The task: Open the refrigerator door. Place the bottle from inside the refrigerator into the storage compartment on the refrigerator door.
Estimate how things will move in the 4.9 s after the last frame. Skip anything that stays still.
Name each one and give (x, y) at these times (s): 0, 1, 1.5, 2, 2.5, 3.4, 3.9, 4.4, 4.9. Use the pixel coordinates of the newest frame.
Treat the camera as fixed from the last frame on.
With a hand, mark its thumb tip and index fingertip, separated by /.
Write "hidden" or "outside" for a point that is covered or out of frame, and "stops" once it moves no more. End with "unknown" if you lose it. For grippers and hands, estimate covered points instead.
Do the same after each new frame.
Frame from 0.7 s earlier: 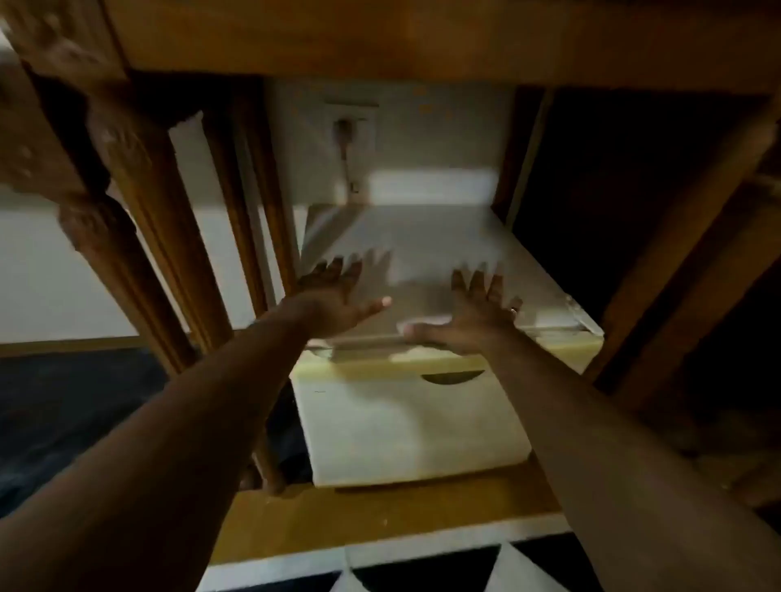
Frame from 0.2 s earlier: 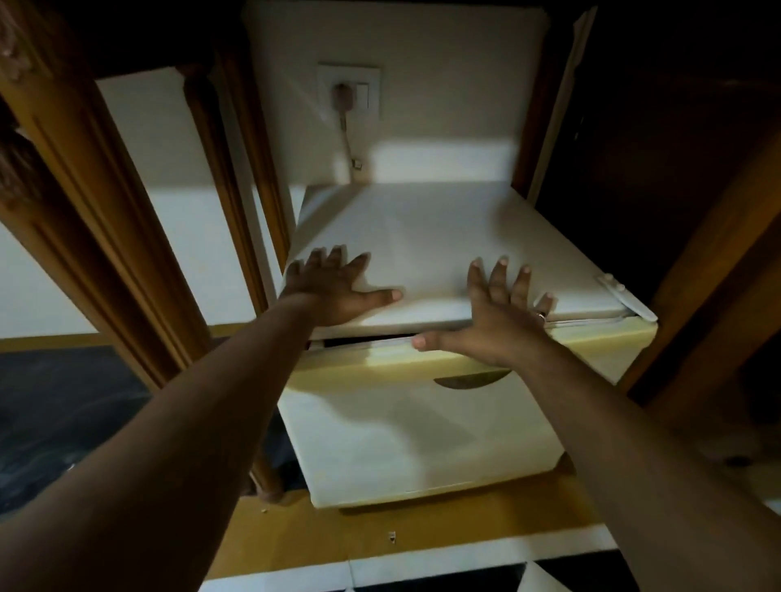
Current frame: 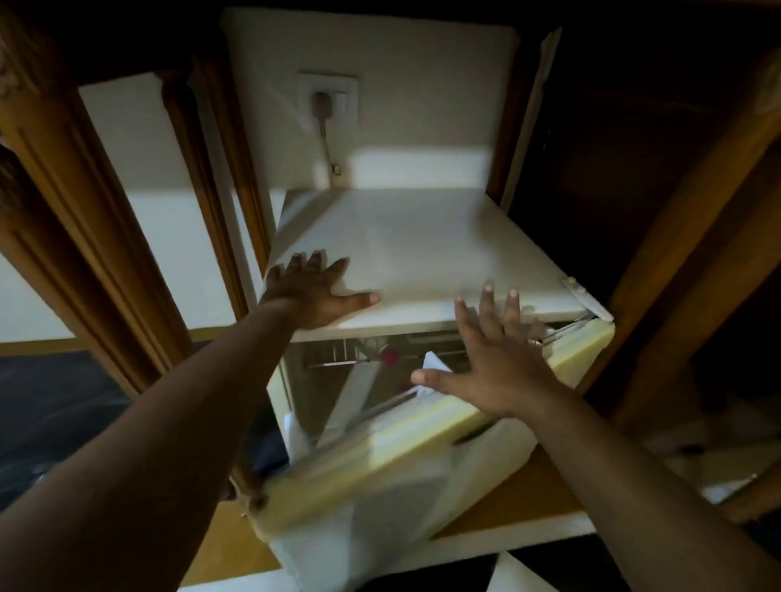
white mini-fridge door: (415, 470) outside outside stops
clear bottle with pink cap: hidden outside outside outside (529, 490) (546, 467) stops
clear bottle with pink cap: hidden (448, 385) (448, 385) (448, 385) (448, 385) (448, 385) (454, 375) (459, 391) (570, 549)
left hand: (375, 297)/(345, 254) (493, 310)/(465, 272) (495, 312)/(465, 271) (495, 313)/(464, 272) (493, 311)/(465, 271) (495, 305)/(470, 266) (501, 310)/(466, 265) stops
right hand: (417, 378)/(458, 294) (570, 477)/(584, 440) outside outside (540, 500)/(566, 479) (465, 435)/(488, 413) (417, 389)/(416, 383) (430, 420)/(428, 414) (582, 519)/(569, 499)

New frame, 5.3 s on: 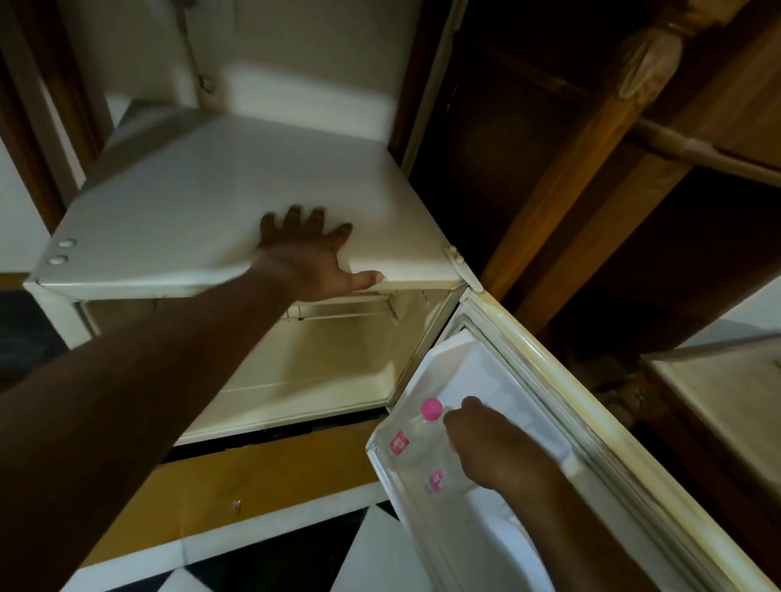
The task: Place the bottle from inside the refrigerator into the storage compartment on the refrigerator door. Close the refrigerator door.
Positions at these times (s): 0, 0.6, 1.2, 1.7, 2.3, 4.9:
white mini-fridge door: (537, 464) (537, 464) (537, 464) (537, 464) (537, 464) (246, 428)
clear bottle with pink cap: (444, 472) (428, 480) (431, 481) (431, 481) (431, 481) hidden
clear bottle with pink cap: hidden hidden (270, 314) (305, 395) (455, 520) hidden
left hand: (378, 274)/(349, 219) (382, 263)/(344, 216) (381, 264)/(345, 217) (382, 265)/(344, 215) (385, 265)/(346, 214) (216, 245)/(161, 231)
right hand: (463, 449)/(451, 426) (445, 445)/(428, 420) (241, 311)/(261, 310) (330, 380)/(328, 352) (462, 505)/(459, 467) (288, 331)/(299, 290)

